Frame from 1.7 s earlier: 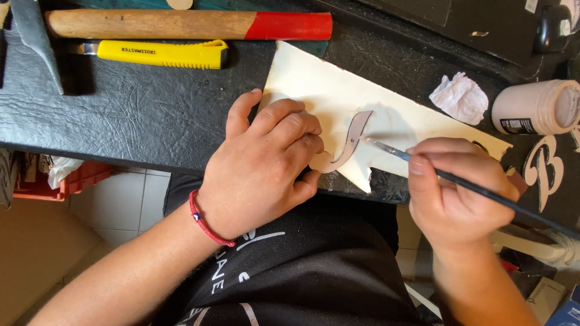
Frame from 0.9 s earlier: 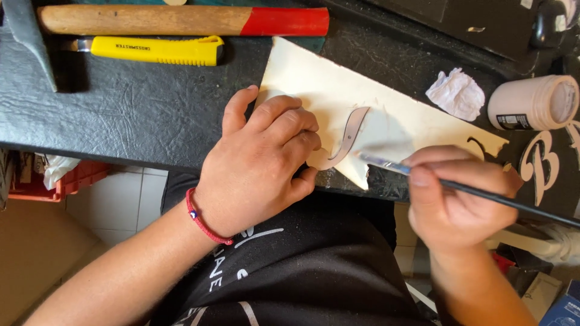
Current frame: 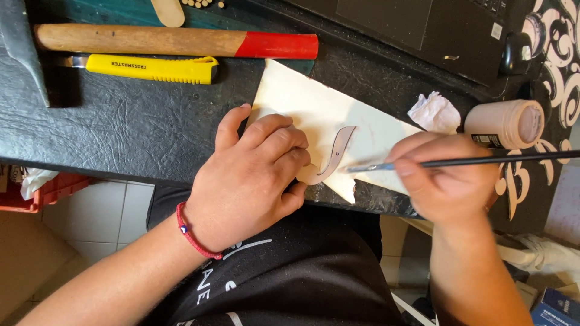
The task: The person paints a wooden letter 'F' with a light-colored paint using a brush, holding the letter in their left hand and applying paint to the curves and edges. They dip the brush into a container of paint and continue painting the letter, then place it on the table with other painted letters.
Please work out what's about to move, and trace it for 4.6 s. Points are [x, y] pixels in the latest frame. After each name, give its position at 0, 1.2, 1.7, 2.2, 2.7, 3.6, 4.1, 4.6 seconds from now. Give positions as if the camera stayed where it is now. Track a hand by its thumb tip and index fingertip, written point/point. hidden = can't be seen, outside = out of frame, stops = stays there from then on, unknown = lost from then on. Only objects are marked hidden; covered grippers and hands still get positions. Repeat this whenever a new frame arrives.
black-handled paintbrush: [462, 161] [477, 127] [509, 178] [552, 230] [545, 243] [466, 197] [443, 188] [429, 173]
small curved wooden letter piece: [333, 160] [333, 160] [336, 162] [353, 166] [369, 162] [346, 151] [346, 151] [326, 145]
left hand: [304, 179]/[301, 159] [303, 177]/[301, 159] [303, 178]/[305, 158] [331, 172]/[346, 146] [364, 175]/[370, 154] [350, 190]/[347, 173] [341, 194]/[341, 178] [343, 199]/[323, 167]
right hand: [398, 162]/[407, 159] [434, 110]/[445, 117] [495, 169]/[501, 162] [543, 223]/[544, 214] [543, 239]/[525, 231] [472, 185]/[466, 197] [448, 175]/[443, 189] [435, 160]/[428, 174]

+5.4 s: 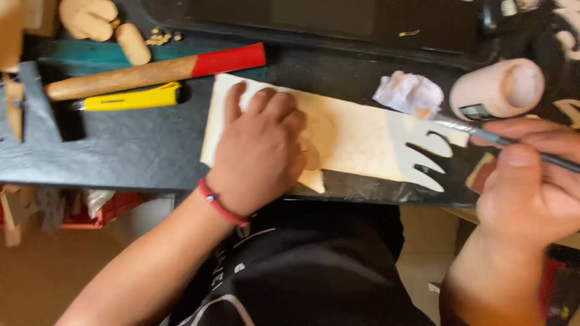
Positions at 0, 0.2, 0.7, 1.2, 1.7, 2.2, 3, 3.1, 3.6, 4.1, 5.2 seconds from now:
black-handled paintbrush: [539, 157] outside outside outside outside [415, 171] [410, 167] [409, 160] [412, 160] [401, 150] [397, 166]
small curved wooden letter piece: [306, 145] [291, 142] [287, 141] [287, 139] [299, 137] [312, 135] [316, 136] stops
left hand: [300, 147]/[296, 130] [291, 145]/[291, 132] [296, 141]/[291, 133] [295, 140]/[294, 133] [299, 138]/[282, 136] [288, 131]/[288, 133] [290, 135]/[291, 128] [290, 135]/[292, 131] [293, 134]/[292, 127] [294, 135]/[294, 127] [289, 132]/[292, 129]
right hand: [519, 149]/[530, 140] outside [568, 79]/[572, 81] outside outside [358, 155]/[367, 151] [359, 157]/[368, 156] [360, 152]/[370, 150] [369, 152]/[378, 147] [349, 141]/[356, 138] [356, 152]/[367, 152]

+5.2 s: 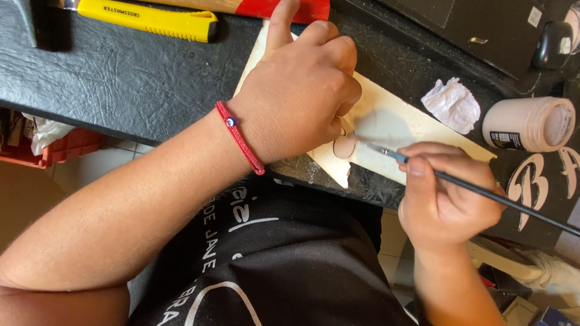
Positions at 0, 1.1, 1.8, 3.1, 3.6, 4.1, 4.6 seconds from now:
black-handled paintbrush: [462, 184] [459, 175] [466, 165] [444, 192] [458, 182] [467, 182] [474, 144]
left hand: [329, 114]/[335, 112] [338, 124]/[336, 112] [333, 117]/[336, 113] [341, 125]/[339, 108] [335, 125]/[333, 113] [332, 120]/[332, 115] [330, 117]/[333, 114]
right hand: [417, 158]/[424, 159] [402, 157]/[410, 157] [424, 145]/[426, 141] [379, 164]/[390, 163] [404, 172]/[413, 164] [407, 170]/[414, 163] [423, 125]/[426, 133]

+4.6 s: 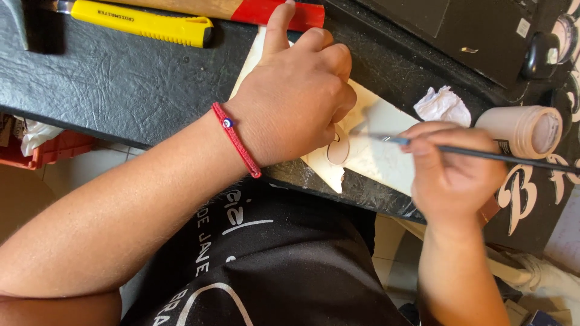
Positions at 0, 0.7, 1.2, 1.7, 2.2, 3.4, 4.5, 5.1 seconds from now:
black-handled paintbrush: [467, 152] [460, 152] [455, 161] [462, 158] [501, 176] [482, 128] [457, 152] [450, 158]
small curved wooden letter piece: [340, 132] [341, 136] [340, 133] [341, 133] [333, 128] [353, 120] [346, 119] [343, 119]
left hand: [326, 123]/[330, 119] [329, 116]/[335, 116] [341, 121]/[334, 114] [328, 114]/[333, 117] [317, 133]/[329, 122] [325, 120]/[325, 106] [314, 117]/[314, 111] [315, 117]/[316, 111]
right hand: [417, 133]/[420, 140] [419, 137]/[419, 143] [400, 140]/[404, 143] [416, 144]/[417, 148] [565, 191]/[527, 185] [415, 116]/[428, 116] [396, 133]/[407, 133] [385, 140]/[396, 136]

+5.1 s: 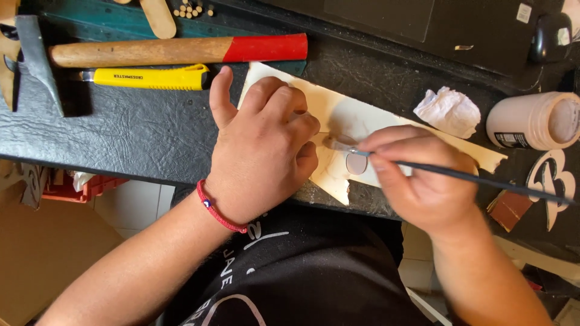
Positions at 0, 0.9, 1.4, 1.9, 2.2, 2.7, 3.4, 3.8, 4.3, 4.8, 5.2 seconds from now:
black-handled paintbrush: [440, 169] [473, 154] [562, 212] [560, 287] outside outside outside outside outside outside outside
small curved wooden letter piece: [333, 139] [335, 139] [341, 140] [356, 145] [364, 154] outside outside stops
wooden letter B: [551, 186] [551, 186] [551, 186] [551, 186] [551, 186] [551, 186] [551, 186] [550, 193] outside outside outside
left hand: [306, 141]/[306, 135] [304, 141]/[305, 133] [311, 149]/[311, 139] [337, 163]/[332, 147] [343, 165]/[342, 159] outside outside [569, 210]/outside outside outside outside
right hand: [375, 156]/[383, 153] [410, 147]/[417, 145] outside [575, 279]/[552, 276] outside outside outside outside outside outside outside

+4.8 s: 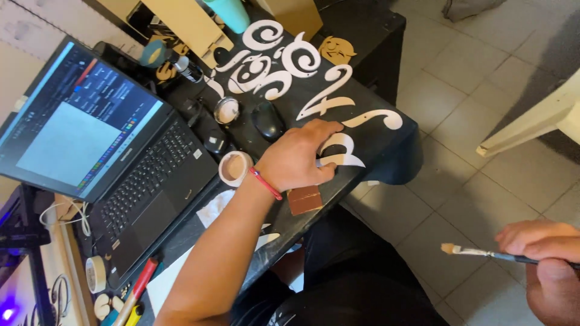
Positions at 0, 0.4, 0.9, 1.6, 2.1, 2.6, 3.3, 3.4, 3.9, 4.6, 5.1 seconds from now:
black-handled paintbrush: [530, 261] [507, 251] [371, 234] [510, 235] [507, 236] [498, 250] [415, 206] [416, 203] [388, 224] [374, 279] [396, 313]
wooden letter B: [333, 152] [317, 174] [323, 191] [338, 149] [300, 179] [310, 193] [307, 189] [309, 187] [276, 209] [265, 253] [291, 264]
left hand: [330, 165]/[342, 127] [304, 165]/[333, 166] [314, 183]/[348, 153] [335, 165]/[344, 126] [268, 177]/[300, 193] [296, 209]/[307, 165] [245, 280]/[145, 206] [208, 258]/[163, 204] [201, 272]/[158, 211] [144, 305]/[185, 301] outside/[188, 301]
right hand: [559, 267]/[535, 254] [456, 241]/[433, 203] [374, 221]/[349, 198] [479, 233]/[455, 206] [488, 239]/[469, 209] [473, 249]/[449, 226] [362, 221]/[362, 225] [370, 219]/[368, 219] [340, 234]/[337, 234] [322, 284]/[324, 285] [338, 277]/[338, 264]

